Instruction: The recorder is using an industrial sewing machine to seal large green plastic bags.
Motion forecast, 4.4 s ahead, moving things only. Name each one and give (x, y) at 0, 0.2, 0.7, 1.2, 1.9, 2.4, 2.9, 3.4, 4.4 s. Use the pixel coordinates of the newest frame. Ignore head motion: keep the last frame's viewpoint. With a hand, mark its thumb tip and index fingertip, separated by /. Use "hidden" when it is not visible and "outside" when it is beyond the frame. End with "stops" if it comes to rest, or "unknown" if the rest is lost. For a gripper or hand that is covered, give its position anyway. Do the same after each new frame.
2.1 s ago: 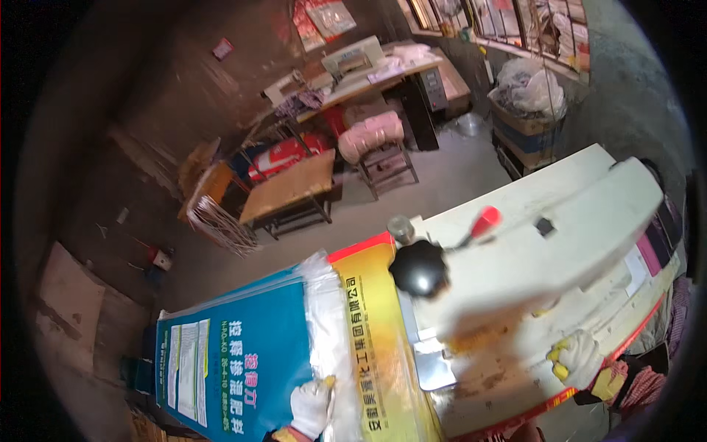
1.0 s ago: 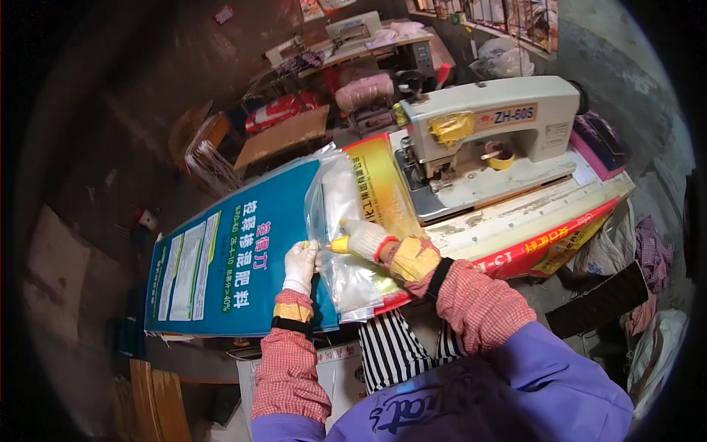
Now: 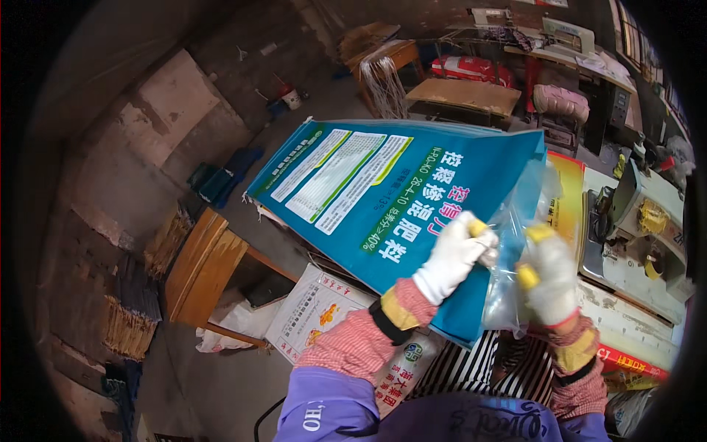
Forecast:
teal fertilizer bag with clear liner: (403, 204) (395, 218) (427, 219) (432, 254) (441, 213) (455, 244) (477, 260) (501, 295) (513, 283)
left hand: (495, 232)/(487, 234) (472, 197)/(466, 199) (431, 290)/(433, 284) (555, 213)/(582, 192) (562, 96)/(562, 90) (592, 112)/(589, 110) (596, 124)/(590, 117) (568, 199)/(574, 196) (565, 213)/(567, 209)
right hand: (524, 256)/(532, 248) (480, 359)/(468, 347) (534, 186)/(517, 194) (467, 196)/(465, 187) (432, 280)/(432, 286) (561, 310)/(586, 296) (544, 302)/(534, 300) (555, 347)/(553, 340) (563, 359)/(549, 381)

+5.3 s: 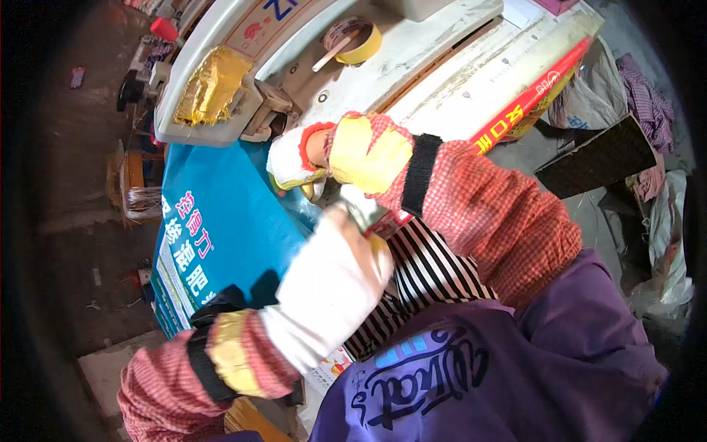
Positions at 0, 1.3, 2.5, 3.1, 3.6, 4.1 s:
teal fertilizer bag with clear liner: (221, 232) (224, 255) (201, 249) (191, 229) (203, 214) (199, 211)
left hand: (362, 254)/(352, 251) (360, 391)/(344, 388) (281, 379)/(264, 378) (277, 349)/(259, 347) (191, 254)/(170, 239) (328, 288)/(325, 282)
right hand: (291, 188)/(284, 186) (305, 250)/(298, 232) (290, 222)/(295, 209) (269, 210)/(274, 194) (233, 200)/(231, 190) (258, 211)/(262, 197)

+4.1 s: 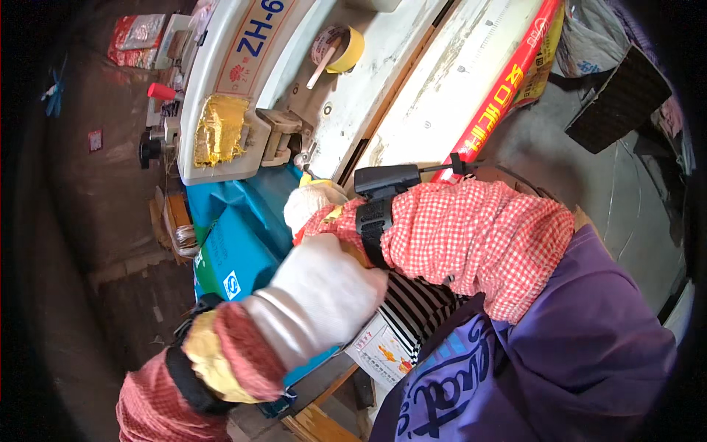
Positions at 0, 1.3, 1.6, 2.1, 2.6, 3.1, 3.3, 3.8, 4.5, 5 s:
teal fertilizer bag with clear liner: (241, 238) (241, 267) (224, 238) (246, 272) (248, 267) (244, 270) (233, 267) (196, 234) (188, 292) (160, 328)
left hand: (363, 288)/(358, 283) (418, 322)/(405, 323) (376, 215)/(366, 204) (303, 276)/(307, 273) (340, 225)/(331, 206) (363, 282)/(363, 270) (380, 321)/(342, 300) (281, 175)/(280, 180) (259, 341)/(201, 333) (172, 388)/(154, 387)
right hand: (301, 226)/(301, 212) (324, 224)/(333, 223) (352, 237)/(354, 228) (367, 261)/(378, 246) (356, 257)/(363, 246) (340, 220)/(360, 217) (340, 205)/(360, 203) (325, 239)/(332, 237) (234, 282)/(210, 266) (216, 171)/(194, 133)

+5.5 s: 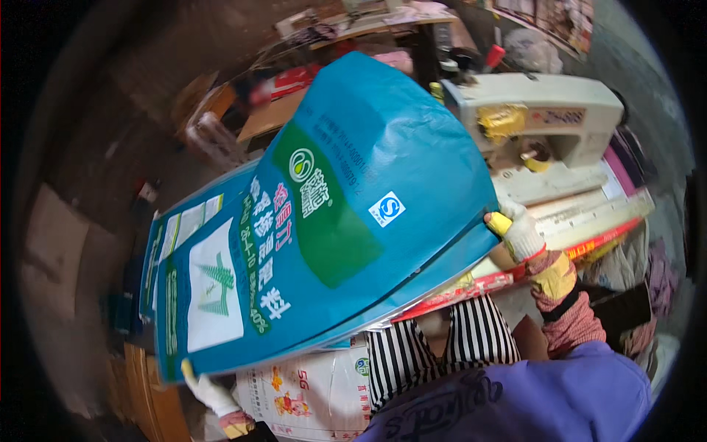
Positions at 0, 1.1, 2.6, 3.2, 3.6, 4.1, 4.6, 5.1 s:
teal fertilizer bag with clear liner: (315, 227) (349, 211) (321, 228) (330, 237) (316, 240) (317, 246) stops
white pen: (530, 156) (523, 154) (503, 237) (489, 243) (480, 235) (456, 219) stops
left hand: (206, 376)/(194, 361) (393, 320)/(393, 302) (444, 279)/(434, 234) (441, 288)/(433, 271) (433, 250)/(424, 237) (432, 254)/(423, 232) stops
right hand: (483, 219)/(478, 207) (528, 166)/(527, 154) (476, 247)/(475, 248) (458, 248)/(457, 247) (451, 238)/(453, 236) (435, 234)/(443, 230) stops

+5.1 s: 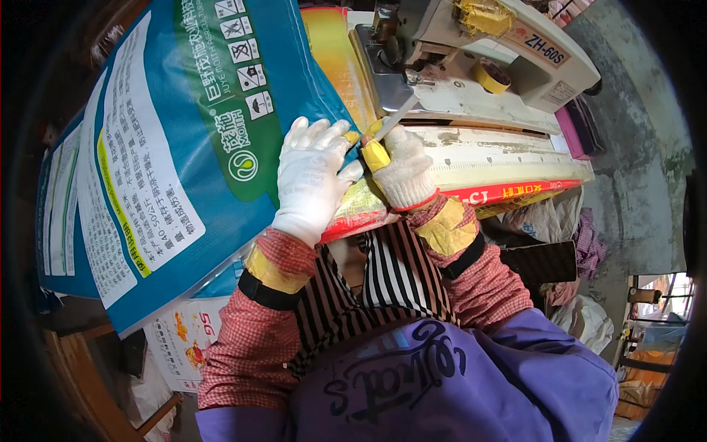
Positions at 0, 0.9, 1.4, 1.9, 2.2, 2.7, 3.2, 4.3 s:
teal fertilizer bag with clear liner: (199, 155) (193, 107) (206, 111) (203, 93) (188, 97) (140, 103) (141, 144) (179, 198)
white pen: (391, 120) (483, 71) (494, 79) stops
left hand: (356, 163)/(344, 136) (343, 185)/(332, 148) (225, 264)/(210, 200) (244, 256)/(197, 198) (178, 239)/(171, 194) (70, 239)/(79, 228) (59, 353)/(60, 338) (159, 96)/(157, 93)
right hand: (364, 140)/(370, 137) (489, 82)/(492, 85) (455, 130)/(446, 111) (359, 162)/(344, 138) (332, 169)/(321, 122) (341, 165)/(325, 136) (353, 192)/(346, 166) (376, 154)/(388, 124)

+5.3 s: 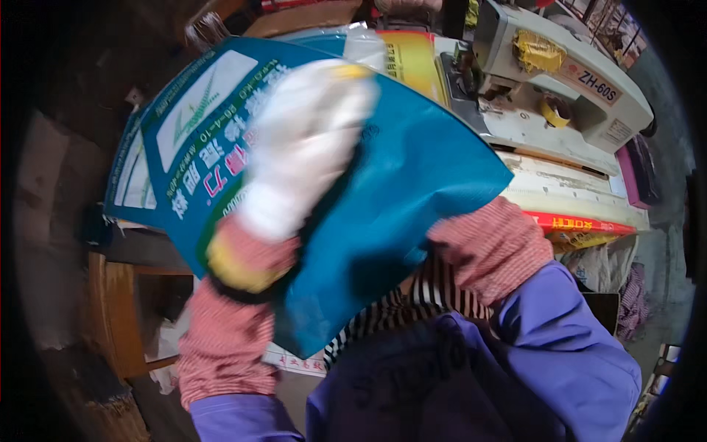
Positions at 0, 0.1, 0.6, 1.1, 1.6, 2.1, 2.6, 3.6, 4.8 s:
teal fertilizer bag with clear liner: (309, 193) (309, 190) (293, 207) (262, 203) (229, 294) (257, 297) (262, 296) (282, 297) (282, 297)
teal fertilizer bag with clear liner: (130, 177) (130, 177) (130, 177) (130, 177) (130, 177) (130, 177) (130, 177) (221, 134) (220, 133)
left hand: (385, 106)/(375, 91) (187, 221)/(179, 197) (229, 298)/(233, 279) (274, 311)/(285, 308) (314, 370)/(317, 371) (329, 362)/(337, 366) (333, 349)/(337, 355) (325, 184)/(322, 179) (111, 160)/(111, 169)
right hand: (377, 164)/(369, 147) (415, 205)/(400, 190) (443, 163)/(431, 142) (435, 195)/(434, 160) (357, 282)/(344, 285) (325, 247)/(324, 250) (332, 254)/(330, 247) (382, 177)/(376, 181) (304, 54)/(302, 57)

